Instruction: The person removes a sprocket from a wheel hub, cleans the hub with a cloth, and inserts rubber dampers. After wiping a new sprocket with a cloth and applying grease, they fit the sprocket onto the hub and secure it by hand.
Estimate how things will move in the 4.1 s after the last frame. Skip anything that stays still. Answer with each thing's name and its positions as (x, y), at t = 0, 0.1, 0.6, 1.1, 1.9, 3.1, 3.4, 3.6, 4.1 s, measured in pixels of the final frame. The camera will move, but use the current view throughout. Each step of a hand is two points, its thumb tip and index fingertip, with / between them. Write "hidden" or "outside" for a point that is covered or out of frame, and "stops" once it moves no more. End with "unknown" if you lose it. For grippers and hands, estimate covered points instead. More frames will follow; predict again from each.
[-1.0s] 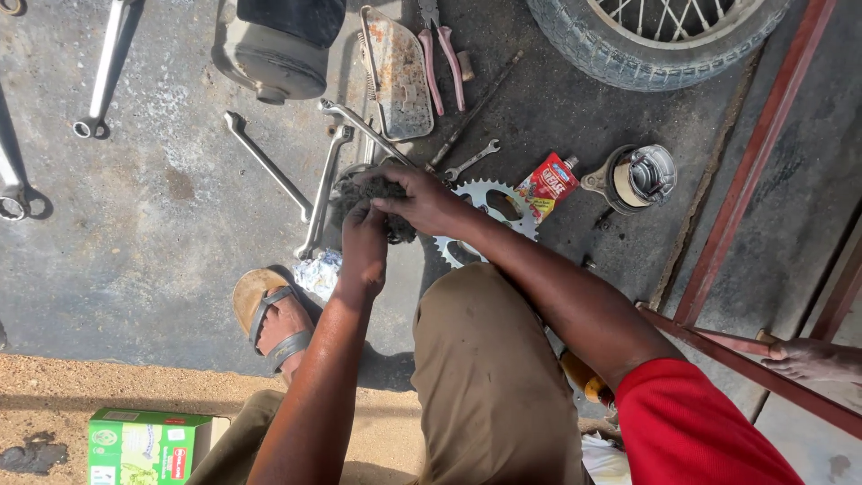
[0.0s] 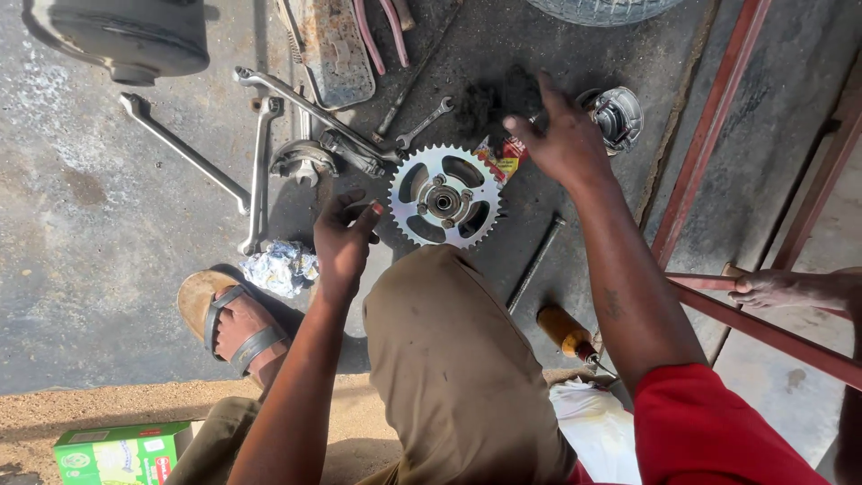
silver sprocket with hub carrier: (444, 198) (444, 198) (448, 196) (428, 202) (386, 9) (252, 206) (247, 219) (210, 215) (141, 218)
small metal sleeve nut: hidden hidden hidden hidden (280, 90) (216, 206) (231, 220) (193, 213) hidden
left hand: (378, 206)/(366, 196) (397, 218)/(386, 206) (445, 218)/(424, 188) (411, 222)/(405, 200) (287, 128)/(251, 40) (235, 222)/(201, 186) (245, 243)/(208, 202) (195, 244)/(174, 211) (153, 220)/(195, 236)
right hand: (524, 101)/(535, 97) (527, 131)/(533, 128) (466, 186)/(484, 162) (452, 188)/(450, 179) (414, 24)/outside (294, 180)/(327, 135) (266, 196)/(309, 145) (252, 189)/(289, 142) (204, 241)/(239, 132)

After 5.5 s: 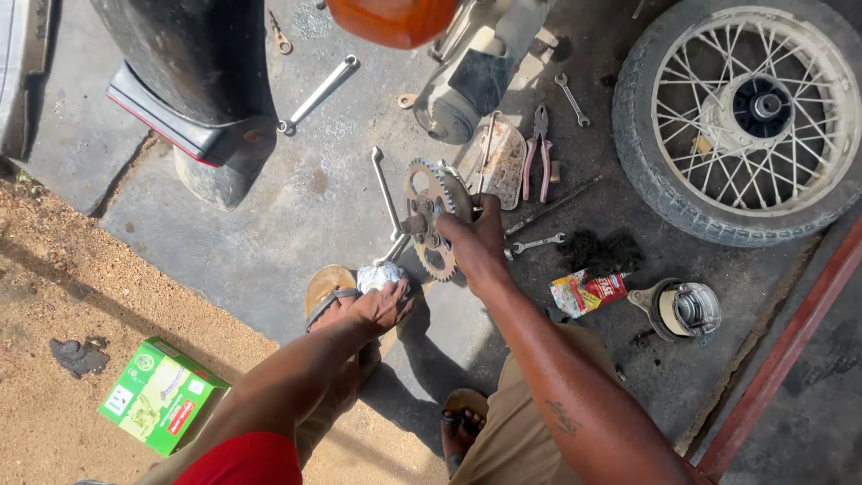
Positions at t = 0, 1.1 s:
silver sprocket with hub carrier: (436, 220) (385, 177)
crumpled white and blue cloth: (381, 280) outside
small metal sleeve nut: (414, 225) (373, 175)
left hand: (389, 309)/(408, 293) outside
right hand: (441, 217)/(467, 201) (413, 169)/(404, 159)

